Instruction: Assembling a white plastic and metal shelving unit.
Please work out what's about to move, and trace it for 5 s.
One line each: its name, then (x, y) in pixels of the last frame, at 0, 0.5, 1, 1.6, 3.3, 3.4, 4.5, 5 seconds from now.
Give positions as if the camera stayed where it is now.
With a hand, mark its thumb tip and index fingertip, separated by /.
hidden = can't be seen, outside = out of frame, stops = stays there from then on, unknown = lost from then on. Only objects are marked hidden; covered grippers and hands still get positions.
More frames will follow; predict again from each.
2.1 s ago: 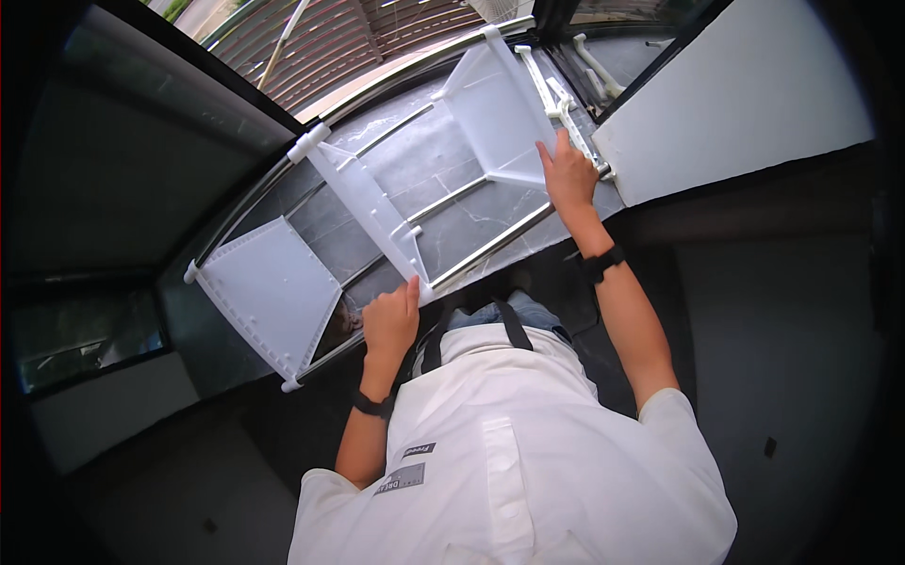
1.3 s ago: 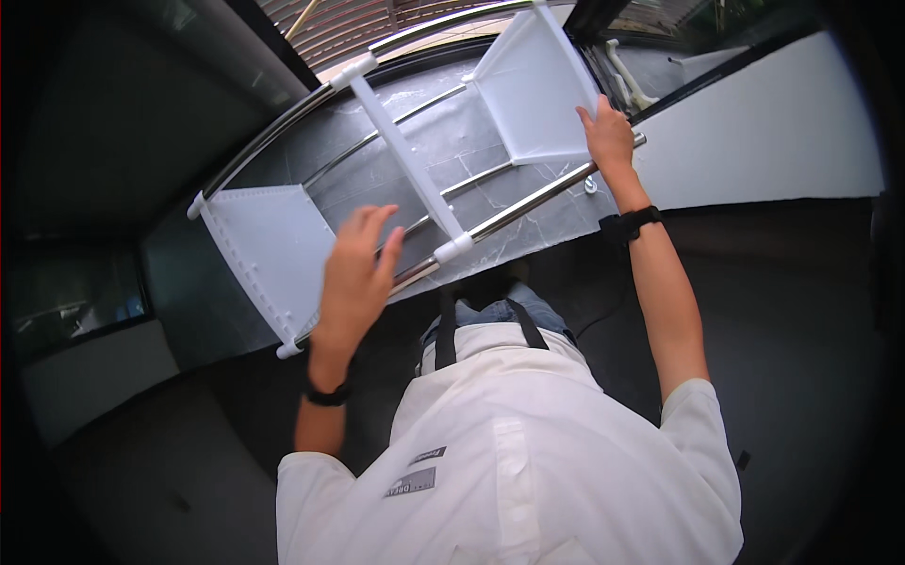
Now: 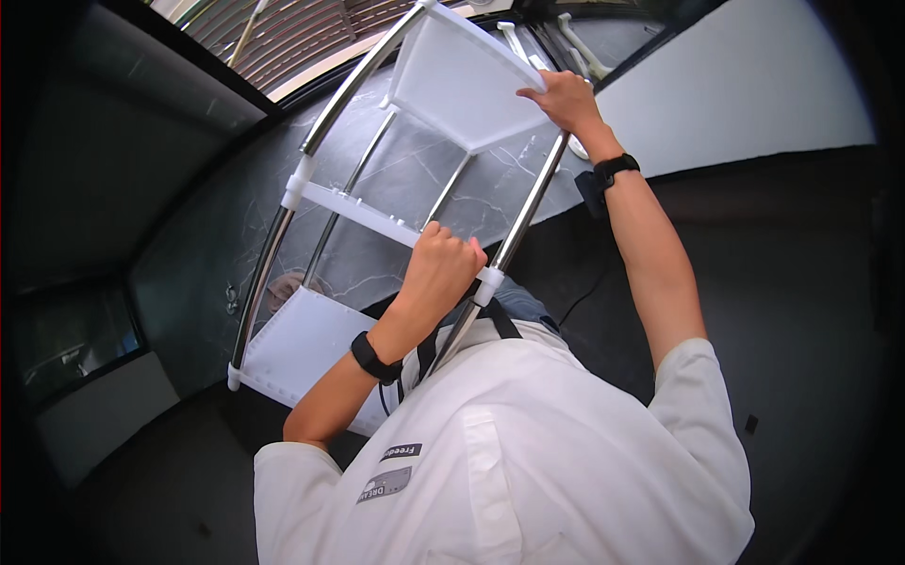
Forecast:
white plastic and metal shelving unit: (389, 219) (386, 210) (379, 218) (392, 242) (384, 230) (386, 230) (347, 235) (328, 205)
left hand: (470, 249)/(451, 269) (479, 240)/(463, 262) (459, 262)/(450, 229) (400, 425)/(382, 429) (263, 271)/(260, 294) (265, 271)/(261, 293) (308, 311)/(312, 334) (280, 318)/(287, 345)
right hand: (519, 93)/(536, 88) (519, 84)/(535, 78) (512, 77)/(530, 74) (511, 64)/(525, 59) (513, 60)/(526, 41) (517, 60)/(528, 37) (333, 180)/(350, 161) (324, 151)/(341, 128)

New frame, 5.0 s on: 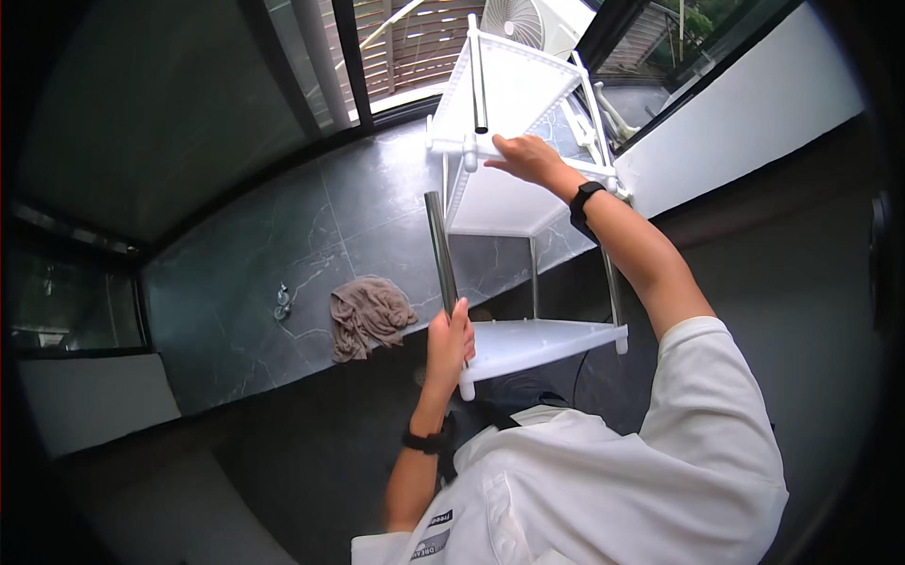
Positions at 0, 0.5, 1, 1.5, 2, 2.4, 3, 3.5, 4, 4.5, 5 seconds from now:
white plastic and metal shelving unit: (516, 205) (524, 203) (530, 202) (497, 187) (496, 186) (488, 188) (493, 186) (522, 186) (489, 192) (499, 187) (504, 192)
left hand: (461, 298)/(461, 326) (458, 265)/(459, 285) (457, 257)/(455, 278) (379, 210)/(373, 231) (512, 312)/(500, 314) (510, 320)/(499, 334) (490, 326)/(481, 340) (400, 301)/(401, 310) (560, 177)/(548, 177) (565, 195)/(545, 212) (570, 189)/(557, 209)
right hand: (489, 163)/(505, 149) (572, 195)/(584, 155) (596, 240)/(605, 253) (534, 259)/(537, 261) (565, 198)/(574, 206) (507, 172)/(511, 148) (549, 135)/(565, 145) (577, 166)/(587, 184) (585, 115)/(597, 102) (568, 105)/(575, 94) (557, 101)/(558, 89)

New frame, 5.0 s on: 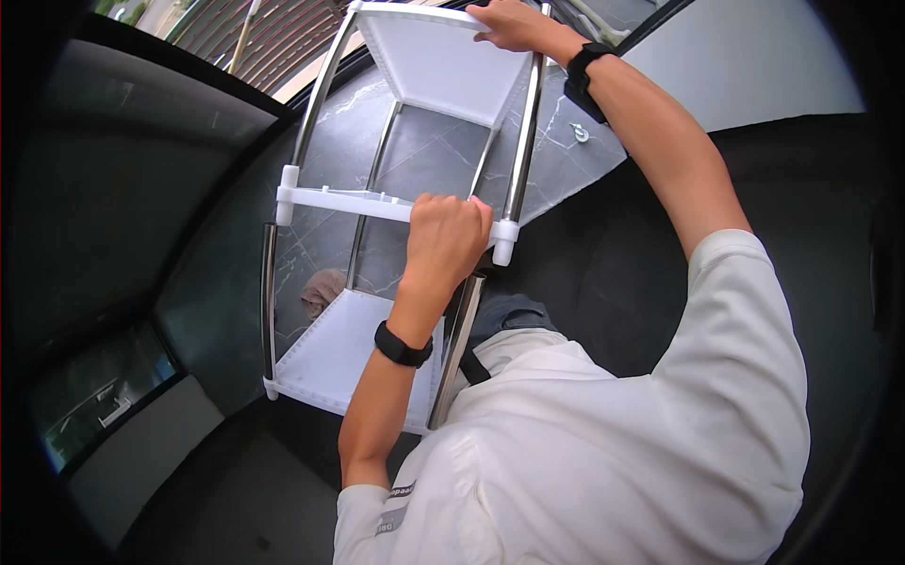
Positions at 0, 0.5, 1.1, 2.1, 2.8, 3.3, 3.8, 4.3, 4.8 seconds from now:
white plastic and metal shelving unit: (403, 212) (391, 211) (402, 206) (402, 204) (392, 214) (379, 225) (400, 295) (389, 284) (377, 215)
left hand: (479, 204)/(463, 235) (468, 197)/(450, 220) (489, 204)/(472, 225) (450, 392)/(436, 395) (405, 352)/(394, 366) (401, 378)/(392, 372) (340, 410)/(326, 406) (290, 385)/(267, 376) (424, 320)/(413, 313)
right hand: (477, 38)/(476, 20) (489, 55)/(511, 35) (481, 36)/(497, 24) (521, 10)/(522, 21) (557, 43)/(558, 46) (489, 125)/(503, 134) (483, 114)/(481, 112) (469, 217)/(476, 206) (471, 246)/(460, 240)

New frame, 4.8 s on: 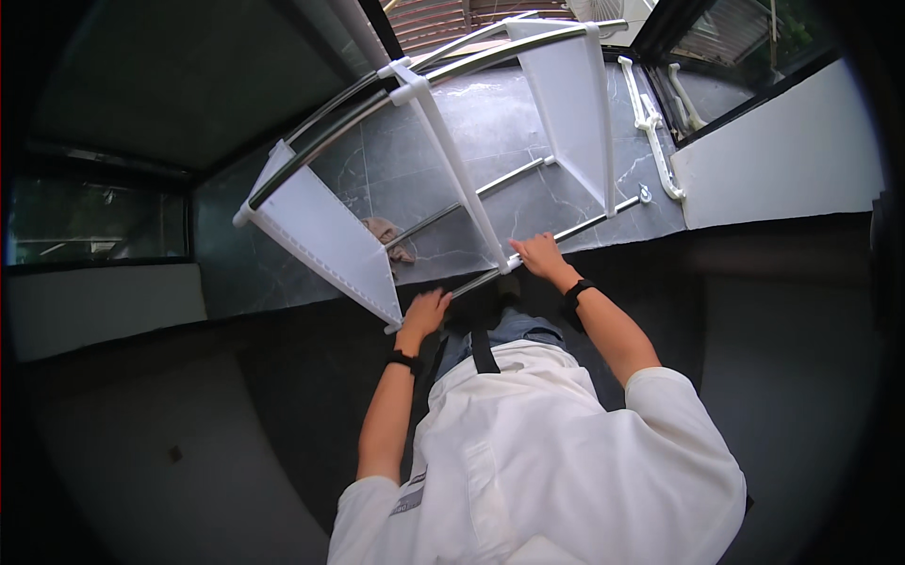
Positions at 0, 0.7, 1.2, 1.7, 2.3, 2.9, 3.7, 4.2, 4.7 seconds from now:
white plastic and metal shelving unit: (450, 177) (451, 184) (450, 175) (444, 180) (444, 173) (439, 175) (429, 173) (429, 156) (417, 171)
left hand: (443, 290)/(436, 282) (418, 279)/(414, 297) (420, 275)/(417, 293) (441, 282)/(428, 292) (439, 307)/(425, 303) (442, 308)/(424, 309) (379, 248)/(369, 252) (380, 263)/(374, 268) (375, 266)/(366, 273)
right hand: (517, 251)/(510, 244) (538, 226)/(557, 235) (524, 226)/(544, 234) (494, 219)/(505, 203) (493, 198)/(496, 186) (497, 191)/(501, 186) (472, 190)/(492, 182) (464, 143)/(477, 139) (460, 137)/(473, 134)

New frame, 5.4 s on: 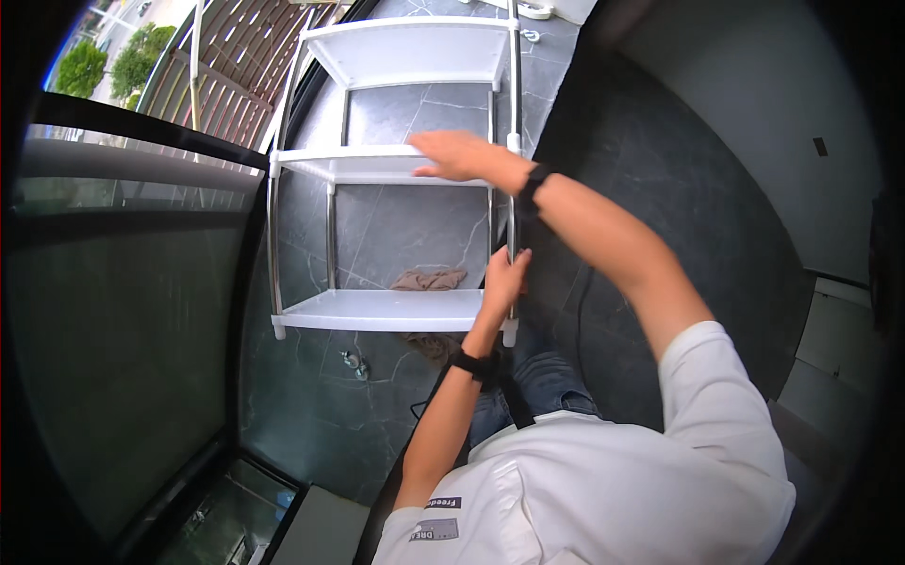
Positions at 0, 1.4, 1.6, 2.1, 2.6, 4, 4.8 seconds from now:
white plastic and metal shelving unit: (399, 172) (403, 244) (396, 248) (390, 182) (397, 161) (469, 184) (558, 86)
left hand: (529, 246)/(521, 264) (538, 240)/(534, 258) (533, 237)/(530, 254) (513, 279)/(500, 276) (497, 252)/(484, 261) (586, 215)/(562, 238) (592, 153)/(595, 171)
right hand: (413, 171)/(416, 147) (451, 135)/(453, 126) (437, 134)/(441, 121) (454, 137)/(447, 113) (566, 256)/(562, 229) (601, 267)/(604, 246) (652, 150)/(645, 163)

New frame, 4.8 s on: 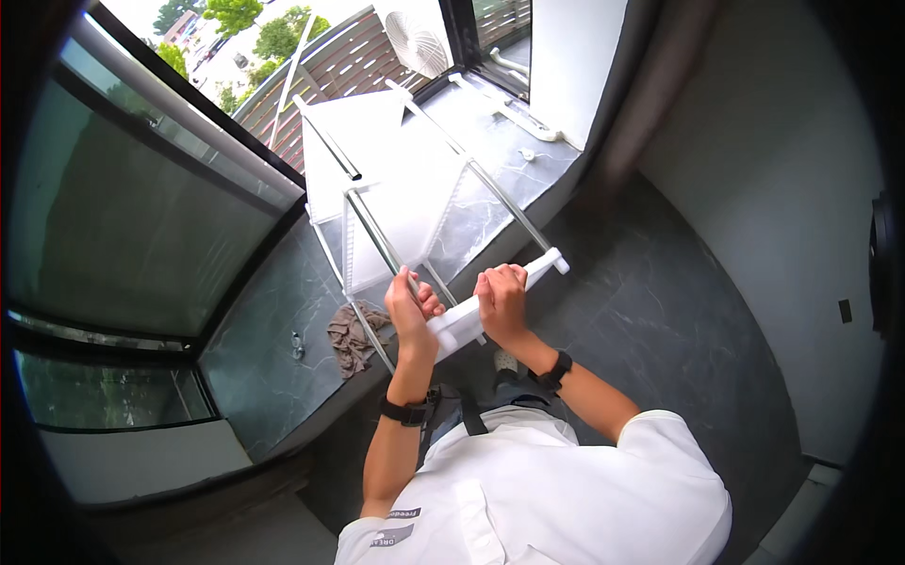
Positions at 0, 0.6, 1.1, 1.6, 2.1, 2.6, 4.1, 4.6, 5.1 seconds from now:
white plastic and metal shelving unit: (403, 219) (407, 220) (402, 216) (385, 212) (367, 213) (366, 200) (372, 211) (369, 222) (366, 224)
left hand: (405, 266)/(413, 278) (423, 290)/(429, 300) (429, 306)/(441, 317) (317, 233)/(318, 240) (341, 278)/(325, 278) (335, 290)/(317, 294) (249, 285)/(235, 274) stops
right hand: (479, 278)/(481, 288) (487, 240)/(490, 248) (498, 255)/(538, 214) (533, 239)/(543, 187) (492, 140)/(509, 130) (485, 111)/(503, 113) (475, 127)/(489, 124) (498, 113)/(511, 114) (502, 111)/(517, 111)

